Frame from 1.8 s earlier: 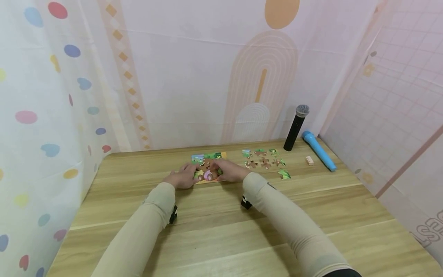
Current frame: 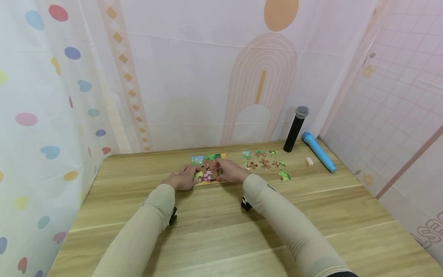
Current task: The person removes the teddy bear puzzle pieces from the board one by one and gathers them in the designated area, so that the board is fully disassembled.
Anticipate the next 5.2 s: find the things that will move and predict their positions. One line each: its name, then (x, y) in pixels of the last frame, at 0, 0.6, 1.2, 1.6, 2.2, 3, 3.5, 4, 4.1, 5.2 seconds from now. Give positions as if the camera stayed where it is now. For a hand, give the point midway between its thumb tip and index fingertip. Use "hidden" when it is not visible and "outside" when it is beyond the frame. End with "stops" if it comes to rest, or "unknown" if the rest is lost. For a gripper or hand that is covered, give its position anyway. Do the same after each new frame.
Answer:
pink and brown puzzle piece: (212, 176) (214, 174) (237, 168) (250, 168) (264, 173) (268, 175) (267, 176) hidden hidden (269, 176)
right hand: (205, 173) (209, 171) (231, 166) (243, 168) (257, 172) (261, 174) (259, 172) (237, 169) (231, 169) (195, 176)

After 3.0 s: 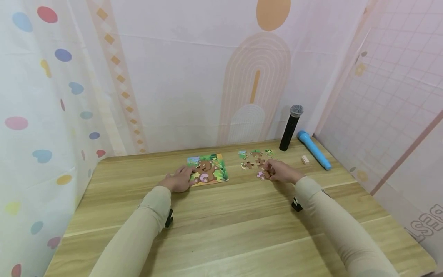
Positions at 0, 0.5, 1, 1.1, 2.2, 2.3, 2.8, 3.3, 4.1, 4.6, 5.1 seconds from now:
yellow and green corner puzzle piece: (196, 178) (196, 178) (196, 178) (196, 178) (196, 180) (196, 179) (196, 179) (198, 176) (227, 172) (242, 172) (247, 177)
right hand: (257, 174) (255, 172) (233, 169) (228, 169) (191, 177) (191, 176) (189, 175) (193, 174) (218, 170) (234, 170) (239, 175)

